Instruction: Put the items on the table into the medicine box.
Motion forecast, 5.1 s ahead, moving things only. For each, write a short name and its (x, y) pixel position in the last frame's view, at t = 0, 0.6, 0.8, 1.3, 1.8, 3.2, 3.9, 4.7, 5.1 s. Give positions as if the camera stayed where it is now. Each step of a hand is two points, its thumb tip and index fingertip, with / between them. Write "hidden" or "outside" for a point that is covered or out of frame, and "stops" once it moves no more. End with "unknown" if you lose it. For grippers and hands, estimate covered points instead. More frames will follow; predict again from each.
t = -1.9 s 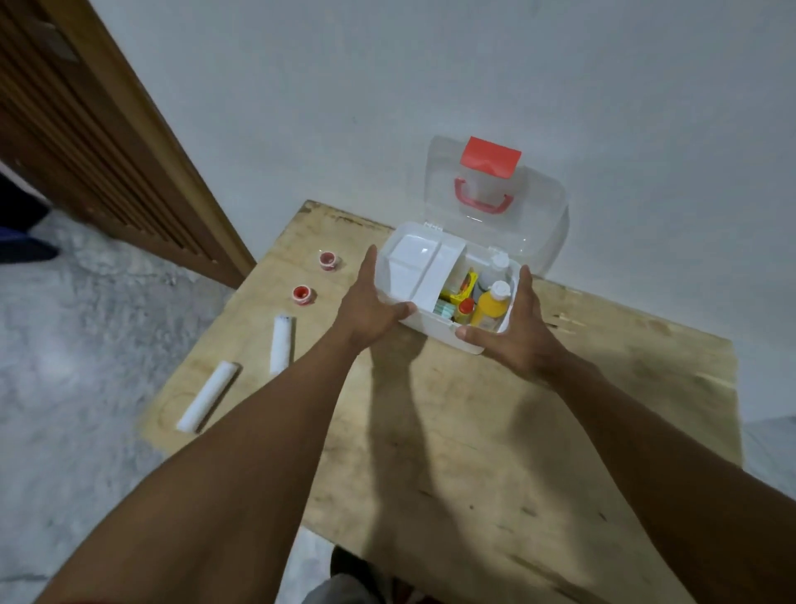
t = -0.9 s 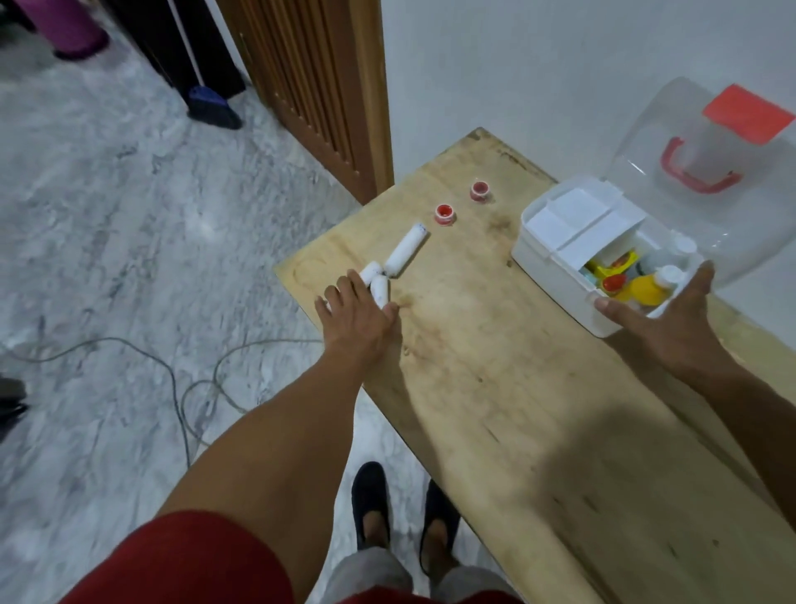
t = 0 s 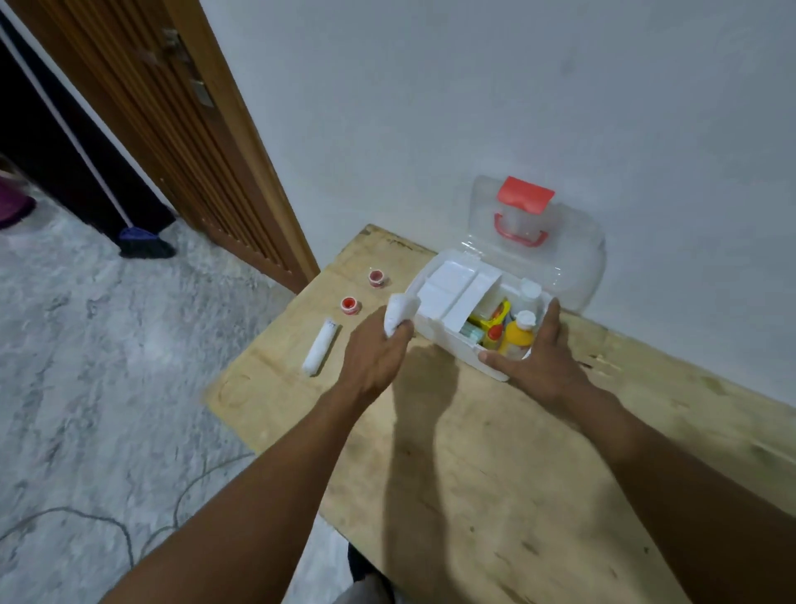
white gauze roll: (394, 314) (485, 283) (494, 290) (498, 304) (498, 306) (500, 343) stops
white gauze roll: (408, 309) (491, 313) (494, 318) (512, 347) stops
white gauze roll: (320, 346) (320, 346) (320, 346) (320, 346) (320, 346) (320, 346) (326, 338) (384, 298) (467, 280)
left hand: (405, 323)/(403, 338) (497, 314)/(494, 302) (496, 319)/(485, 314) (492, 326)/(494, 325) (501, 308)/(509, 306) (475, 307)/(488, 307) (320, 362)/(314, 327) (384, 318)/(392, 269) (465, 304)/(481, 265)
right hand: (478, 355)/(555, 297) (475, 348)/(549, 294) (478, 355)/(541, 287) (477, 355)/(556, 293) (478, 356)/(554, 296) (473, 349)/(543, 294) (476, 355)/(552, 296) (476, 351)/(561, 294) (478, 346)/(552, 292)

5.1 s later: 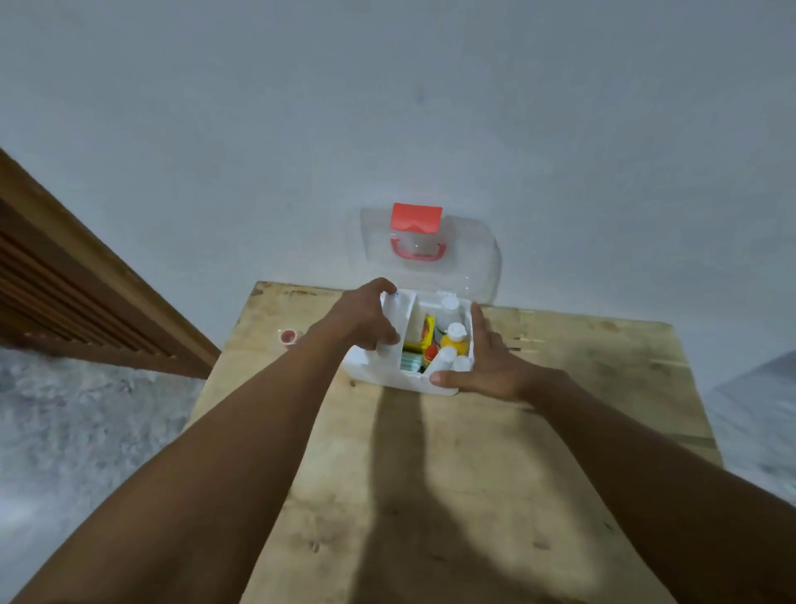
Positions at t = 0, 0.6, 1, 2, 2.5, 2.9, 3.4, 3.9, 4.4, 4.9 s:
white gauze roll: (387, 311) (395, 325) (393, 332) stops
red and white tape roll: (269, 379) (269, 379) (269, 379) (292, 350) (303, 336) (340, 306) hidden hidden hidden hidden
red and white tape roll: (289, 336) (289, 336) (289, 336) (285, 336) (296, 328) (345, 298) (372, 302) stops
left hand: (397, 338)/(396, 293) (405, 350)/(397, 300) (354, 333)/(344, 313) (304, 342)/(306, 329) (303, 327)/(300, 335) (355, 304)/(351, 277) (372, 309)/(377, 289) (377, 306)/(376, 273) (385, 320)/(363, 281) (391, 326)/(361, 282)

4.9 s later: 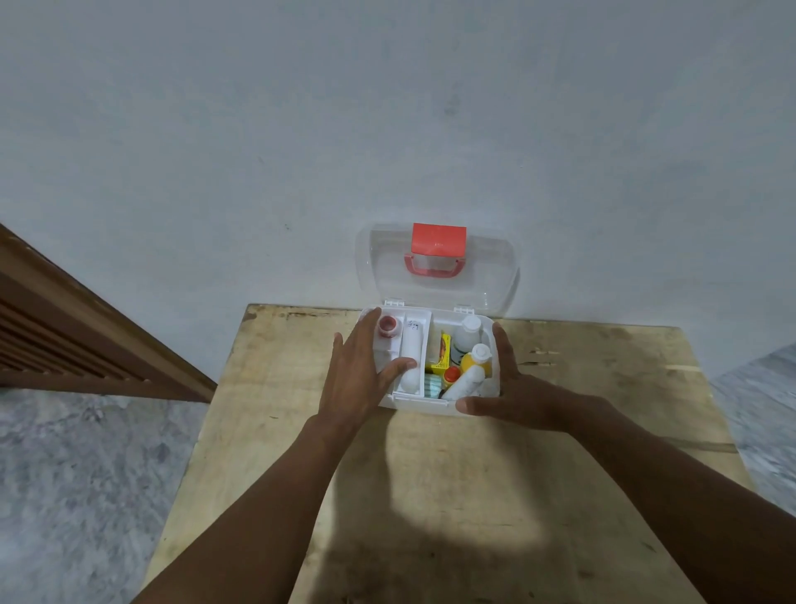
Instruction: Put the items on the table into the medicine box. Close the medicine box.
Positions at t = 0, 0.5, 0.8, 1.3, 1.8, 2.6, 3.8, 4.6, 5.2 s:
clear medicine box lid with red handle and latch: (439, 266) (439, 266) (439, 266) (428, 269) (429, 302) (428, 354) stops
left hand: (415, 355)/(375, 307) (412, 394)/(379, 350) (409, 402)/(376, 358) (405, 402)/(373, 357) (405, 397)/(364, 349) (399, 406)/(352, 348) (409, 426)/(367, 343) (407, 412)/(359, 344) (406, 406)/(357, 345)
right hand: (456, 410)/(478, 319) (464, 406)/(478, 321) (461, 403)/(479, 324) (460, 265)/(447, 211) (454, 298)/(458, 288) (461, 417)/(459, 402) (433, 427)/(456, 373) (430, 417)/(478, 368) (427, 406)/(481, 365)

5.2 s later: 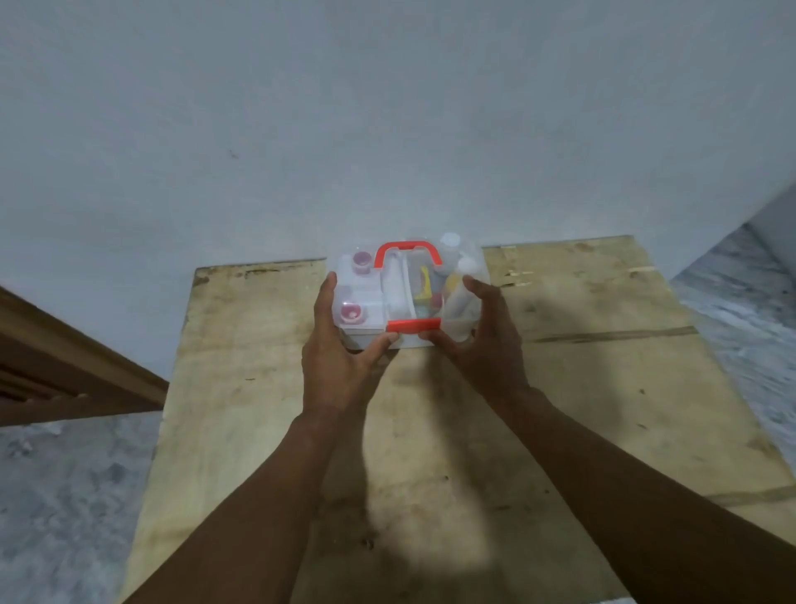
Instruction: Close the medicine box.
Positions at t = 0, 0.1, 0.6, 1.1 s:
clear medicine box lid with red handle and latch: (409, 285) (409, 284) (410, 261) (411, 247)
left hand: (399, 328)/(335, 276) (403, 328)/(335, 273) (405, 300)/(348, 245) (406, 285)/(356, 234)
right hand: (420, 329)/(467, 280) (419, 329)/(476, 271) (424, 305)/(472, 239) (428, 279)/(466, 232)

